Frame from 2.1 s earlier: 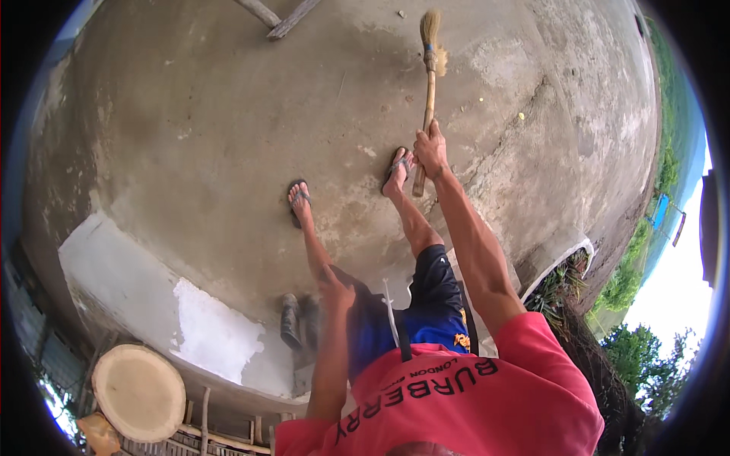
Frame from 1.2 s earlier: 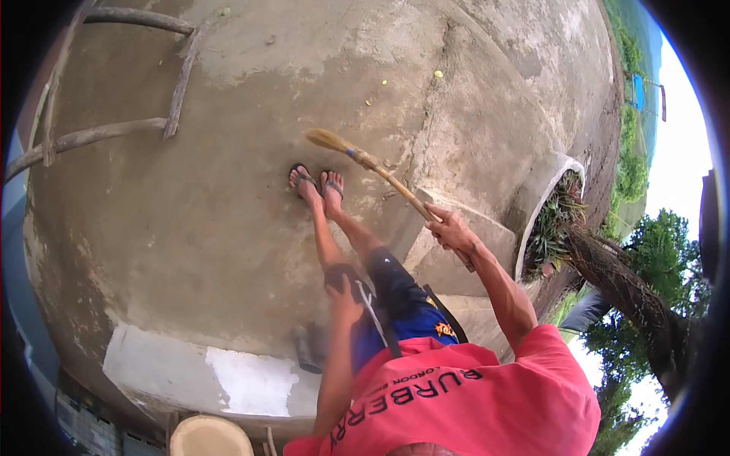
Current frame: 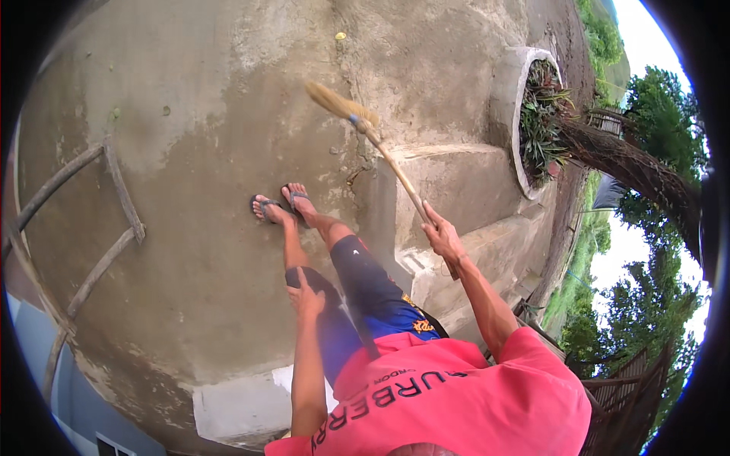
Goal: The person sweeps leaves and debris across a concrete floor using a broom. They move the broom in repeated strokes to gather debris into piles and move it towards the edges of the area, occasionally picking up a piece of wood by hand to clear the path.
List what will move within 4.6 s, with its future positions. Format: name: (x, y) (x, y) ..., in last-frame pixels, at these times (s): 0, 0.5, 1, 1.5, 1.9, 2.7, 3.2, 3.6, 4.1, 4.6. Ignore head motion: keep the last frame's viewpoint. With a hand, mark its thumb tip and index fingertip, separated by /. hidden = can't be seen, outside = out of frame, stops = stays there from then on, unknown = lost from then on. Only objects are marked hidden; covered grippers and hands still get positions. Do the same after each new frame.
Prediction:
straw broom with wooden handle: (382, 150) (369, 12) (367, 34) (381, 76) outside outside (412, 13) (411, 18) outside outside
small yellow leaf: (340, 36) (340, 36) (340, 36) (340, 36) (340, 36) (340, 36) (330, 26) outside stops
left hand: (322, 292)/(296, 266) (313, 251)/(282, 223) (339, 185)/(303, 148) (302, 154)/(275, 118) (296, 147)/(276, 111) (380, 127)/(345, 100) (454, 119)/(418, 94) (444, 122)/(411, 108) (454, 95)/(420, 85) (462, 92)/(430, 81)
right hand: (424, 219)/(427, 197) (385, 55)/(390, 40) (383, 71)/(384, 68) (404, 132)/(400, 131) (359, 19)/(352, 22) (437, 38)/(431, 31) (463, 44)/(455, 37) (472, 48)/(463, 40) outside outside

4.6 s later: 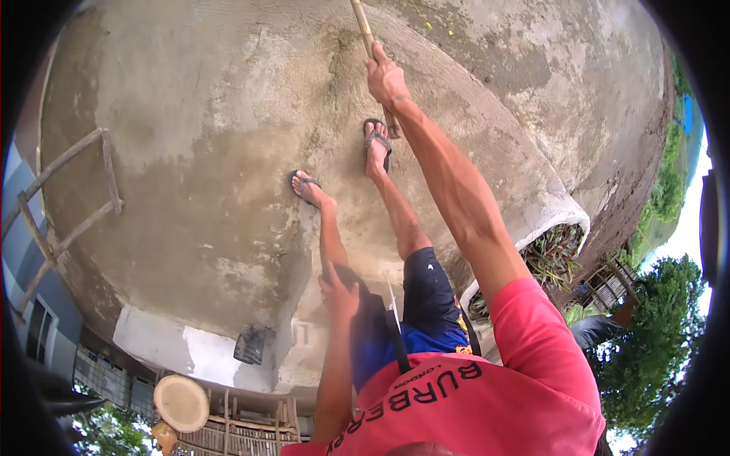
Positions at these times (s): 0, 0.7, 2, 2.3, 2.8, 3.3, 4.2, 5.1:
straw broom with wooden handle: (363, 23) (463, 128) (371, 71) (284, 145) (228, 189) (202, 158) (149, 205) (108, 226)
left hand: (355, 287)/(324, 264) (342, 268)/(316, 246) (350, 299)/(311, 273) (336, 291)/(298, 271) (349, 286)/(310, 271) (351, 273)/(310, 258) (289, 240)/(250, 213) (221, 216)/(197, 197)
right hand: (364, 66)/(371, 51) (472, 235)/(471, 232) (397, 135)/(409, 114) (347, 237)/(348, 201) (264, 202)/(263, 187) (277, 204)/(271, 176) (188, 213)/(185, 197) (120, 229)/(128, 217)

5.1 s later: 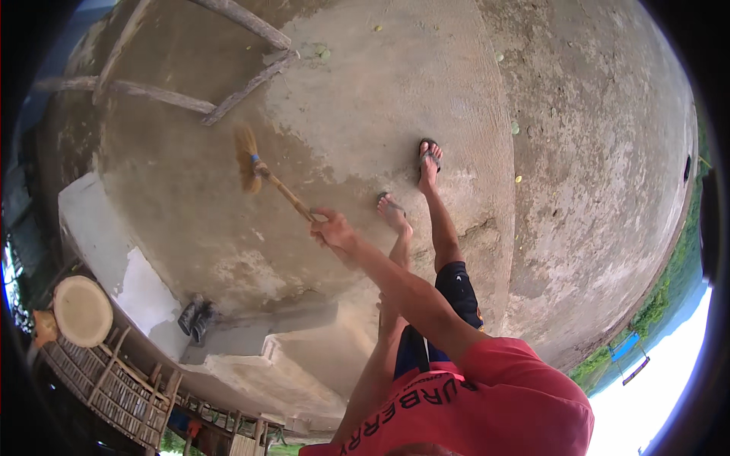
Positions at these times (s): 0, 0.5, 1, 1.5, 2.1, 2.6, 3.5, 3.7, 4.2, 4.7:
straw broom with wooden handle: (279, 186) (459, 70) (373, 78) (395, 132) (379, 192) (333, 233) (568, 126) (482, 68) (466, 6) outside
left hand: (412, 305)/(402, 276) (423, 294)/(406, 259) (417, 296)/(401, 263) (421, 301)/(398, 275) (420, 313)/(400, 289) (439, 303)/(421, 278) (428, 210)/(408, 197) (302, 99)/(301, 106) outside/(126, 3) outside
right hand: (314, 224)/(315, 210) (444, 131)/(455, 123) (397, 113)/(404, 109) (385, 215)/(394, 195) (399, 244)/(400, 234) (376, 273)/(375, 254) (570, 201)/(565, 183) (517, 154)/(508, 140) (492, 33)/(493, 40) outside

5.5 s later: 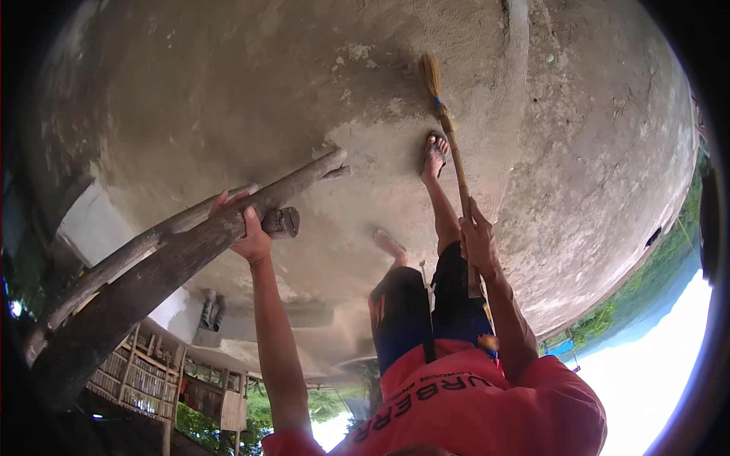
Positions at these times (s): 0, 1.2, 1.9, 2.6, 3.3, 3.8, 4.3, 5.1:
straw broom with wooden handle: (453, 146) (337, 151) (374, 142) (517, 114) (546, 108) (582, 248) (464, 284) (425, 259)
left hand: (250, 204)/(224, 192) (248, 198)/(227, 190) (251, 191)/(228, 183) (243, 195)/(227, 186) (241, 209)/(226, 213) (466, 240)/(438, 206) (422, 147)/(413, 144) (571, 13)/(559, 8)
right hand: (460, 219)/(464, 198) (364, 184)/(361, 166) (393, 201)/(399, 186) (511, 157)/(516, 150) (546, 146)/(543, 140) (554, 277)/(551, 279) (451, 320)/(448, 325) (388, 269)/(381, 269)

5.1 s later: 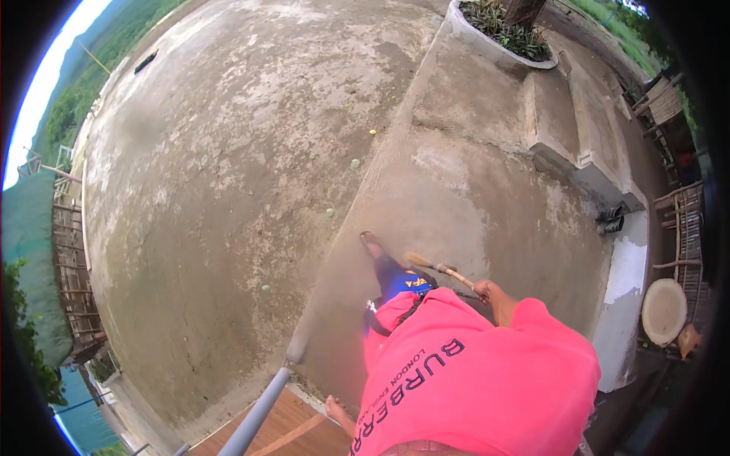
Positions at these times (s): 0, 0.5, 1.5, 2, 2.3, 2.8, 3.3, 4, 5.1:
straw broom with wooden handle: (448, 271) (438, 220) (351, 137) (276, 71) (236, 65) (281, 19) outside (391, 15) (405, 15)
left hand: (331, 397)/(332, 395) (349, 350)/(352, 351) (267, 260)/(264, 260) (297, 171)/(304, 176) (244, 138)/(252, 143) (291, 33)/(294, 39) (312, 7)/(313, 12) (372, 10)/(376, 10) outside/(390, 0)
right hand: (472, 288)/(475, 293) (459, 231)/(464, 236) (373, 153)/(377, 153) (297, 75)/(300, 75) (274, 57)/(279, 61) (285, 32)/(284, 35) (347, 28)/(349, 32) (306, 39)/(305, 45) (389, 6)/(389, 10)

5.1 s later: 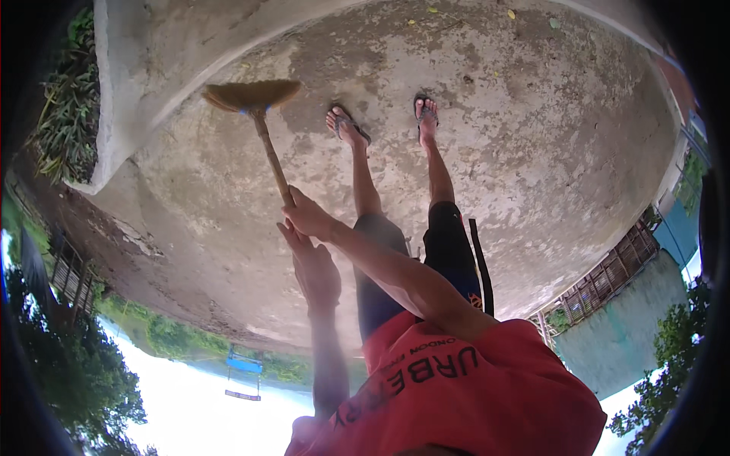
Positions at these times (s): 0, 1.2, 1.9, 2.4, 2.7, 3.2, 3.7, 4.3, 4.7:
straw broom with wooden handle: (265, 137) (322, 80) (328, 79) (396, 55) (353, 80) (544, 69) (458, 112) (350, 235) (467, 167)
left hand: (314, 241)/(283, 220) (307, 173)/(302, 152) (306, 218)/(293, 184) (377, 149)/(369, 122) (409, 204)/(396, 175) (527, 149)/(516, 125) (491, 198)/(475, 169) (416, 279)/(395, 270) (472, 249)/(462, 231)
right hand: (283, 204)/(285, 189) (313, 116)/(313, 115) (313, 145)/(316, 133) (385, 89)/(381, 90) (372, 144)/(371, 130) (524, 97)/(526, 92) (454, 143)/(451, 136) (387, 263)/(384, 258) (466, 213)/(470, 196)

